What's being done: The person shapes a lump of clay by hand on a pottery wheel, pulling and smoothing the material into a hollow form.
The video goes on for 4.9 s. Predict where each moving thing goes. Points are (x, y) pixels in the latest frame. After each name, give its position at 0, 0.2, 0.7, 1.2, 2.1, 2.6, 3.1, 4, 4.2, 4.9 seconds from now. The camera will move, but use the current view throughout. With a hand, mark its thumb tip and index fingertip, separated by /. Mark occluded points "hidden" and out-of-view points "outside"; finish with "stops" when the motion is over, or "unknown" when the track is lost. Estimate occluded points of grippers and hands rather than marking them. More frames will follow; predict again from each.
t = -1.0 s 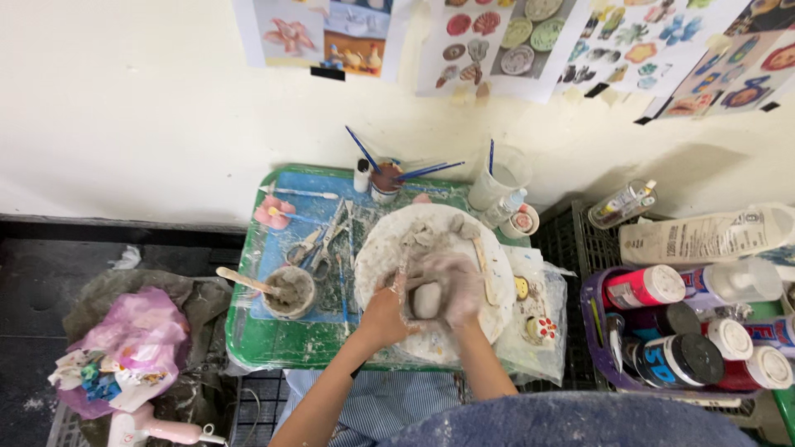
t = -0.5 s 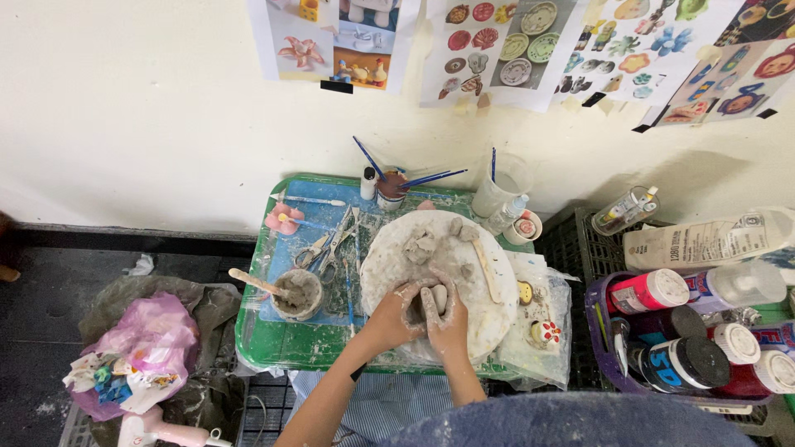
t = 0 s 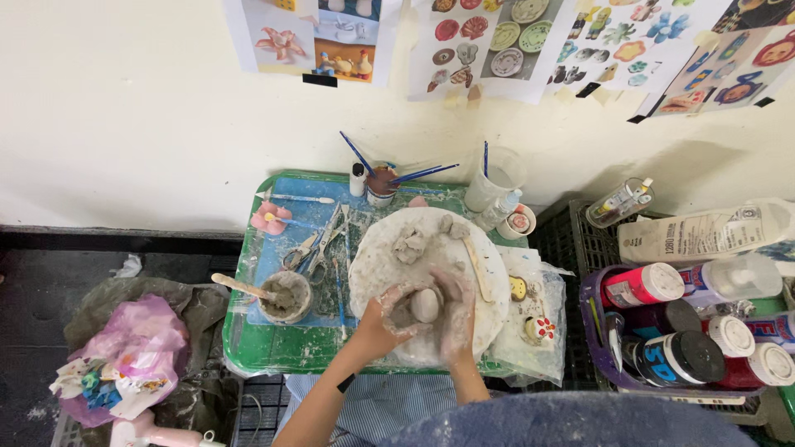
smooth rounded lump of gray clay: (425, 304) (417, 296) (408, 286) (405, 286) (405, 288) (410, 285) (395, 287) (431, 298) (432, 307) (431, 308)
left hand: (424, 329)/(420, 287) (414, 320)/(402, 278) (415, 305)/(400, 266) (415, 303)/(404, 271) (411, 300)/(397, 271) (419, 307)/(404, 270) (378, 292)/(376, 256) (381, 317)/(383, 289) (414, 339)/(398, 294) (418, 336)/(404, 289)
right hand: (455, 302)/(450, 271) (452, 294)/(443, 277) (414, 293)/(415, 270) (414, 292)/(411, 267) (420, 304)/(424, 276) (411, 273)/(410, 261) (396, 272)/(394, 286) (454, 271)/(435, 274) (448, 273)/(432, 268) (450, 278)/(430, 299)

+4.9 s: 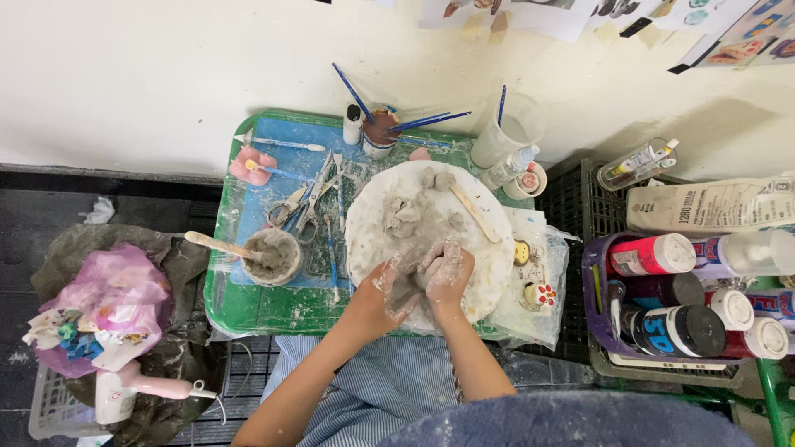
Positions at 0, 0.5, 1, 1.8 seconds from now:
smooth rounded lump of gray clay: (431, 272) (432, 269) (415, 264) (425, 269)
left hand: (416, 300)/(403, 252) (404, 272)/(393, 236) (404, 219)/(425, 215) (384, 252)/(393, 236)
right hand: (453, 242)/(430, 262) (472, 235)/(430, 212) (464, 235)/(445, 201) (408, 264)/(409, 260)

